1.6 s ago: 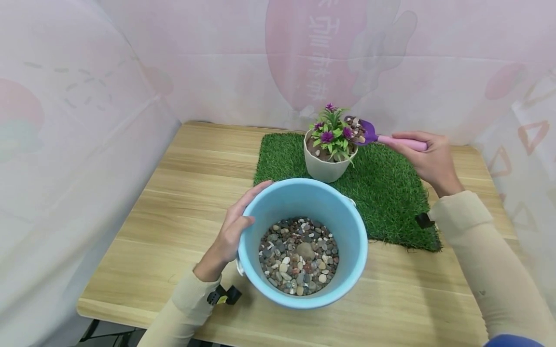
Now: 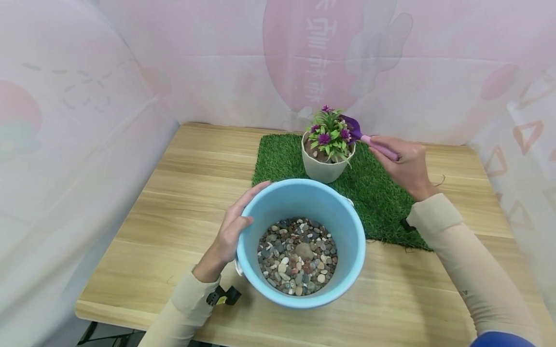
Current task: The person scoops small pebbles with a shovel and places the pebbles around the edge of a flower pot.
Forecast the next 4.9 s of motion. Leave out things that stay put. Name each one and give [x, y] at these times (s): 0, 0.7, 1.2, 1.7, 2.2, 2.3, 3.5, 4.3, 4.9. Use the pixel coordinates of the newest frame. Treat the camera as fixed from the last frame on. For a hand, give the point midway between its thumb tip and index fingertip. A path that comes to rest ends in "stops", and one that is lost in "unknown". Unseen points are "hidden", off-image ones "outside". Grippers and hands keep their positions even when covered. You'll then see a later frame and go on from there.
purple shovel with pink handle: [363, 138] [362, 136] [359, 132] [353, 132] [358, 129] [360, 128] [366, 127] [375, 128] [390, 131]
right hand: [363, 145] [363, 146] [359, 144] [353, 142] [360, 139] [362, 139] [368, 136] [377, 138] [393, 143]

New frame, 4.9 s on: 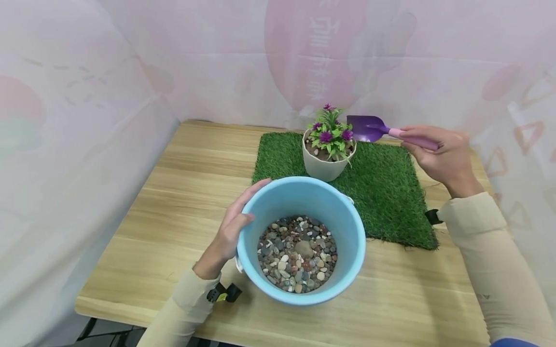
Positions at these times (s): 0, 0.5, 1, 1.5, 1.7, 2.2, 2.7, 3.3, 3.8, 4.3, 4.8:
purple shovel with pink handle: [390, 131] [392, 135] [390, 137] [406, 140] [411, 148] [410, 165] [384, 190] [345, 212] [332, 222] [323, 233] [317, 237]
right hand: [393, 142] [393, 145] [392, 145] [413, 149] [420, 156] [426, 170] [405, 194] [357, 216] [334, 225] [322, 232] [312, 236]

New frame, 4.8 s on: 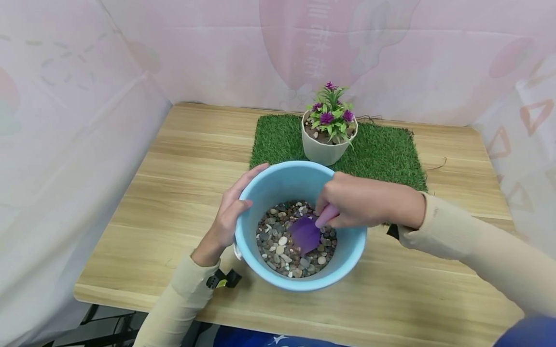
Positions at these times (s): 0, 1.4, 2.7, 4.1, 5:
purple shovel with pink handle: [318, 225] [300, 232] [303, 223] [343, 200] [351, 177]
right hand: [313, 223] [293, 233] [308, 221] [355, 198] [364, 175]

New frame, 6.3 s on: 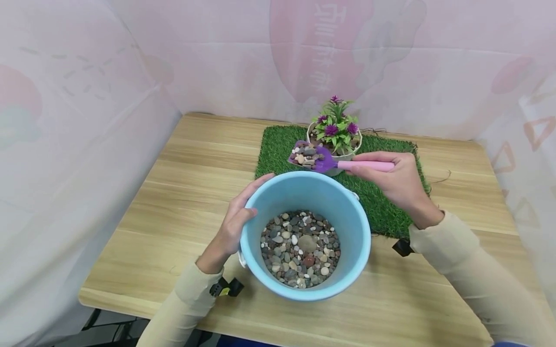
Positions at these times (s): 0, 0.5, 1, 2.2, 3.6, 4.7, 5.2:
purple shovel with pink handle: [339, 165] [336, 164] [338, 160] [345, 155] [351, 152] stops
right hand: [344, 165] [340, 164] [342, 161] [349, 156] [357, 150] [353, 155] [357, 152]

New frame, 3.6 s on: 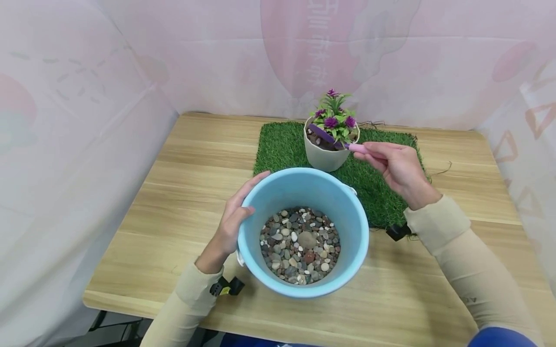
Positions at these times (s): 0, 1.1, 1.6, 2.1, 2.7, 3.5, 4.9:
purple shovel with pink handle: [349, 147] [349, 149] [351, 146] [366, 153] [378, 165] [366, 204] [347, 224]
right hand: [355, 144] [352, 150] [355, 146] [372, 155] [390, 164] [383, 203] [342, 222]

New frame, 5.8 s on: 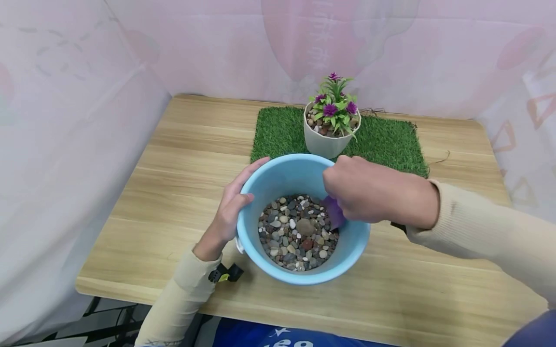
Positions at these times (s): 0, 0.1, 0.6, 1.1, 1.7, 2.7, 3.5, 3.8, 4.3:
purple shovel with pink handle: [335, 208] [330, 210] [324, 209] [309, 204] [302, 213] [319, 203] [342, 187] [349, 180] [355, 166]
right hand: [330, 209] [327, 208] [318, 205] [302, 204] [298, 214] [328, 201] [356, 187] [363, 180] [368, 168]

